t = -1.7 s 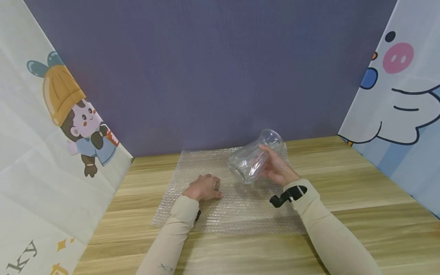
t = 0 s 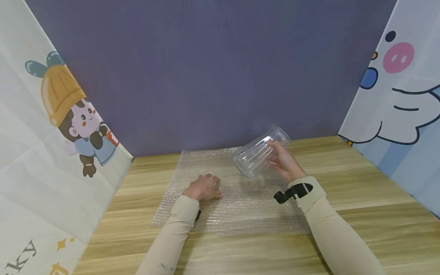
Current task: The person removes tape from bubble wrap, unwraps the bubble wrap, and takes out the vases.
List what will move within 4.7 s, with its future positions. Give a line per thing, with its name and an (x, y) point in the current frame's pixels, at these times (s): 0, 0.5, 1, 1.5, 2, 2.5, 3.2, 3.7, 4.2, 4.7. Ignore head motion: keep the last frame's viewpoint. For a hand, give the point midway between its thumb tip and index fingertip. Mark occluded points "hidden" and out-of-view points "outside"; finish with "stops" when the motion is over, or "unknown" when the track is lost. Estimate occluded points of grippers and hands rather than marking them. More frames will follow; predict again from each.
clear glass vase: (260, 154) (264, 153) (268, 151) (273, 150) (277, 148) (280, 148) (284, 146) (288, 146) (291, 145) (294, 144)
right hand: (269, 144) (273, 144) (276, 144) (281, 141) (284, 139) (285, 137) (289, 136) (291, 133) (294, 131) (298, 131)

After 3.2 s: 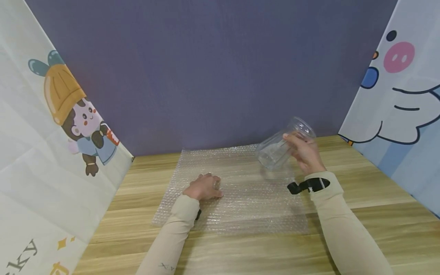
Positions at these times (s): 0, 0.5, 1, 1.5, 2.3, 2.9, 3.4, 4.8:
clear glass vase: (285, 146) (289, 145) (292, 144) (296, 144) (301, 143) (305, 142) (309, 141) (313, 144)
right hand: (290, 136) (292, 132) (295, 131) (299, 131) (304, 132) (306, 133) (312, 134) (316, 138)

